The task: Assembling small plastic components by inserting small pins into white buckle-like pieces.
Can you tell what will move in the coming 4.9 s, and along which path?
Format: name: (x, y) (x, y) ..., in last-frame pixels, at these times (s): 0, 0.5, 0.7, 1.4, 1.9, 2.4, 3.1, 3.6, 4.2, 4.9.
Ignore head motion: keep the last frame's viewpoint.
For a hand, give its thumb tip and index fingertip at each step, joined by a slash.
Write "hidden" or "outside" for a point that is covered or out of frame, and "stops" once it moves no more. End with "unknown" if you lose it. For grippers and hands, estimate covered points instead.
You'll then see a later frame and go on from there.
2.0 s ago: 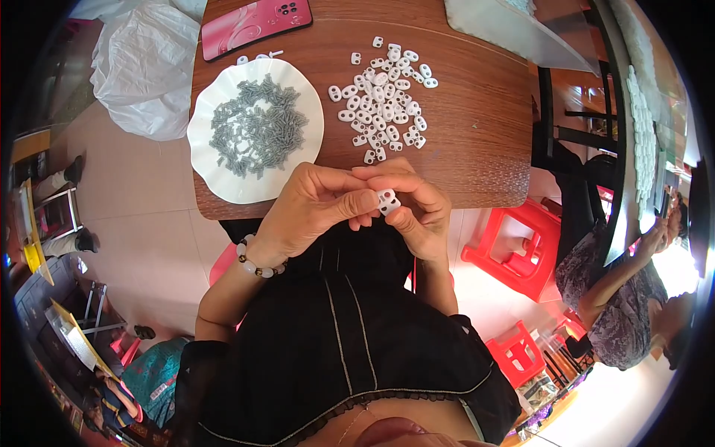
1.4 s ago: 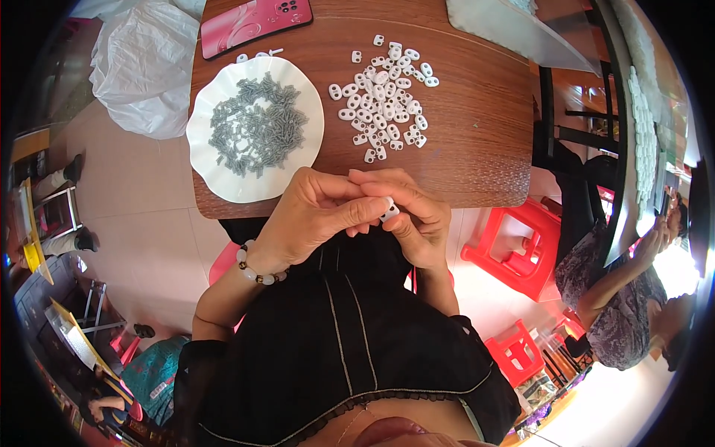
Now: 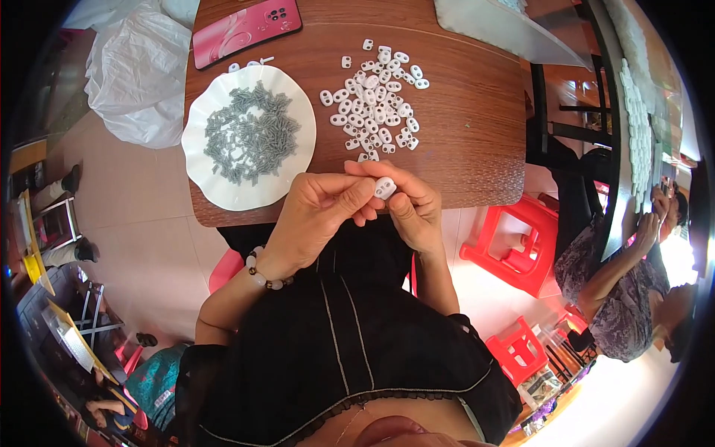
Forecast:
white plastic cord lock: (384, 188) (378, 182) (375, 180) (409, 148) hidden hidden hidden hidden hidden hidden
small white buckle insert: (389, 148) (389, 148) (389, 148) (389, 148) (389, 148) (388, 148) (387, 152) (414, 152) (393, 162) (370, 166)
left hand: (369, 185)/(384, 195) (362, 182)/(377, 185) (360, 179)/(375, 187) (353, 176)/(373, 177) (349, 187)/(366, 193) (354, 189)/(366, 199) (358, 190)/(371, 198) (357, 188)/(359, 179) (270, 149)/(266, 137) (283, 132)/(276, 131)
right hand: (405, 199)/(367, 164) (388, 189)/(361, 164) (385, 186)/(360, 166) (413, 155)/(398, 130) (510, 31)/(510, 20) (401, 155)/(402, 143) (394, 152)/(397, 144) (413, 156)/(415, 150) (395, 165)/(395, 159) (373, 170)/(373, 162)

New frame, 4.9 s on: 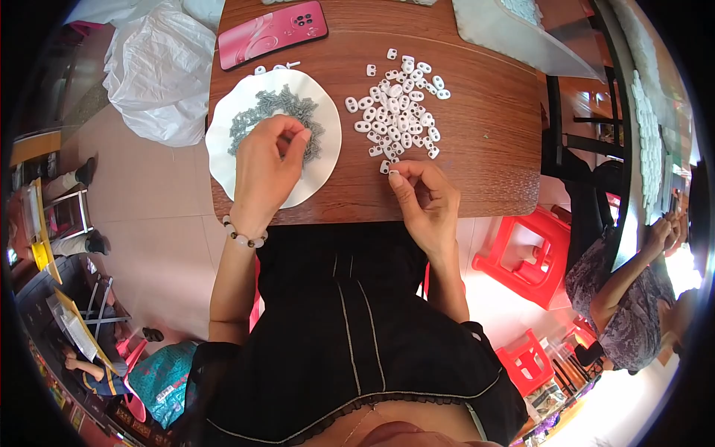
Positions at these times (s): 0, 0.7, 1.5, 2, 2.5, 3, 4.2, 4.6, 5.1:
small white buckle insert: (394, 172) (308, 157) (311, 156) (320, 164) (359, 177) (387, 179) (386, 178) (381, 177) (380, 181)
small metal spring pin: (305, 130) (307, 151) (315, 148) (334, 156) (354, 164) (368, 173) (371, 178) stops
left hand: (308, 136)/(301, 134) (299, 142)/(304, 143) (306, 150)/(314, 143) (300, 151)/(300, 138) (344, 168)/(346, 161) (361, 175)/(363, 172) (363, 177)/(366, 178) (364, 179)/(367, 178) (370, 183)/(371, 181)
right hand: (396, 177)/(395, 169) (320, 160)/(321, 155) (324, 161)/(325, 164) (331, 163)/(334, 165) (362, 173)/(359, 169) (390, 182)/(396, 161) (389, 181)/(396, 169) (383, 182)/(390, 168) (385, 185)/(384, 169)

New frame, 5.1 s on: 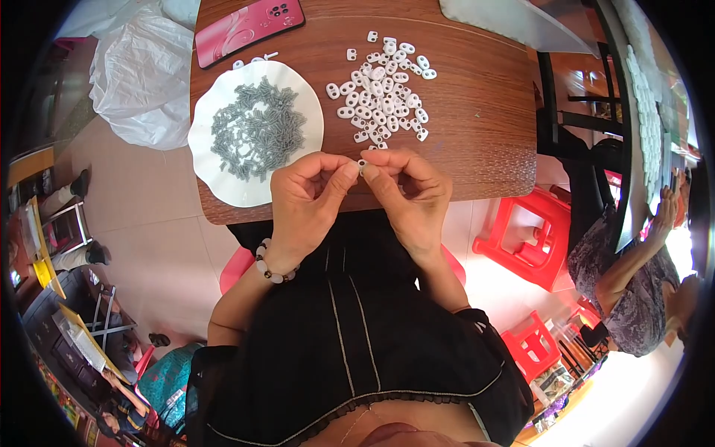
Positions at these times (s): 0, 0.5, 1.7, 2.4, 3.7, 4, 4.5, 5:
small white buckle insert: (362, 167) (369, 159) (413, 147) (441, 156) (412, 158) (411, 163) (409, 166) (402, 167)
small metal spring pin: (357, 167) (357, 164) (403, 148) (431, 156) hidden (403, 163) (399, 166) (394, 166)
white oval buckle shell: hidden hidden hidden hidden (393, 171) (395, 169) (382, 160) (381, 161)
left hand: (354, 170)/(356, 168) (343, 161)/(355, 163) (367, 148)/(368, 134) (388, 133)/(394, 118) (387, 166)/(389, 154) (390, 167)/(393, 165) (375, 161)/(384, 156) (369, 161)/(382, 159)
right hand: (370, 171)/(369, 154) (376, 167)/(375, 145) (419, 155)/(421, 138) (447, 161)/(448, 147) (420, 163)/(411, 154) (420, 167)/(410, 161) (416, 170)/(410, 162) (412, 167)/(407, 166)

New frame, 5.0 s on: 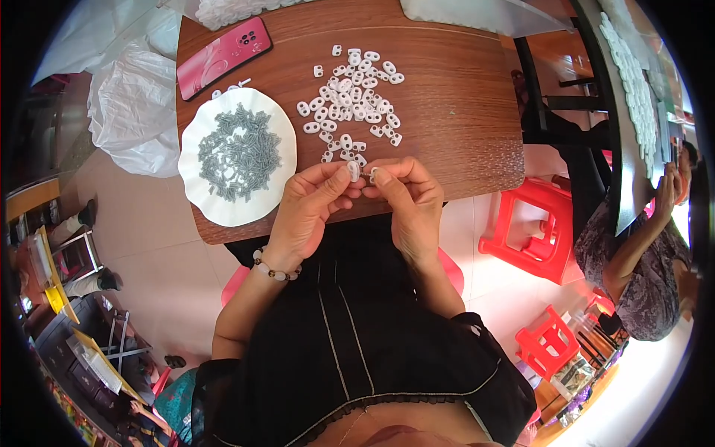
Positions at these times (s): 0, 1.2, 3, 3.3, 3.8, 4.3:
small white buckle insert: (373, 174) (367, 176) (372, 218) stops
white oval buckle shell: (353, 171) (351, 174) (365, 215) stops
left hand: (341, 172)/(355, 169) (342, 178)/(351, 173) (358, 214)/(364, 225) (357, 217)/(366, 226) (357, 225)/(366, 223) (356, 225)/(367, 225)
right hand: (383, 173)/(379, 173) (374, 175)/(372, 179) (374, 236)/(343, 204) (370, 236)/(342, 208) (371, 239)/(343, 209) (365, 234)/(343, 210)

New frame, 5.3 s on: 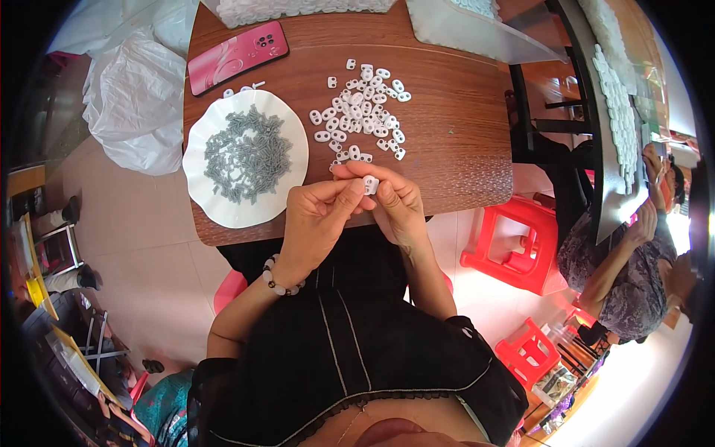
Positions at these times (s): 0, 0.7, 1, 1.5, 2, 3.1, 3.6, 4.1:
small white buckle insert: (372, 186) (369, 185) (449, 79) hidden hidden hidden hidden hidden
white oval buckle shell: (370, 184) (366, 184) (447, 79) hidden hidden hidden hidden hidden
small white buckle insert: (400, 153) (400, 153) (400, 153) (400, 153) (399, 154) (383, 161) (333, 188) (345, 190)
small metal spring pin: hidden hidden hidden hidden hidden (250, 143) (328, 179) (340, 186)
left hand: (359, 185)/(370, 187) (355, 184)/(369, 190) (348, 188)/(362, 196) (341, 200)/(353, 210) (353, 202)/(364, 212) (249, 151)/(248, 150) (316, 175)/(325, 178) (335, 185)/(338, 182)
right hand: (388, 181)/(351, 164) (385, 181)/(354, 169) (459, 74)/(447, 61) (429, 84)/(429, 78) (401, 160)/(411, 149) (389, 165)/(392, 161) (343, 188)/(341, 181) (353, 191)/(352, 186)

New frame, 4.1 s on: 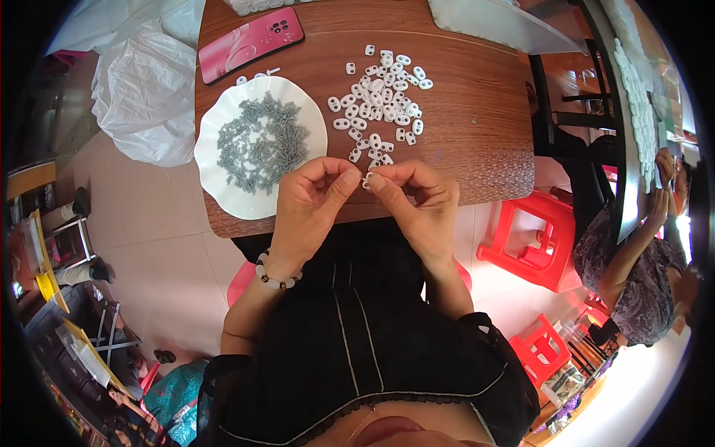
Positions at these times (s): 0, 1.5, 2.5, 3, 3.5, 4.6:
small white buckle insert: (368, 181) (371, 179) (455, 177) (456, 173) (445, 174) (411, 182)
small metal spring pin: (362, 177) (367, 172) (442, 169) (443, 165) (433, 163) (400, 176)
white oval buckle shell: hidden hidden hidden hidden (408, 154) (393, 166)
left hand: (357, 175)/(359, 173) (345, 168)/(361, 175) (420, 135)/(412, 121) (409, 131)/(406, 121) (402, 149)/(408, 148) (385, 160)/(394, 159)
right hand: (375, 182)/(375, 176) (381, 180)/(379, 176) (454, 177)/(452, 169) (456, 172)/(453, 167) (448, 170)/(440, 173) (414, 180)/(417, 183)

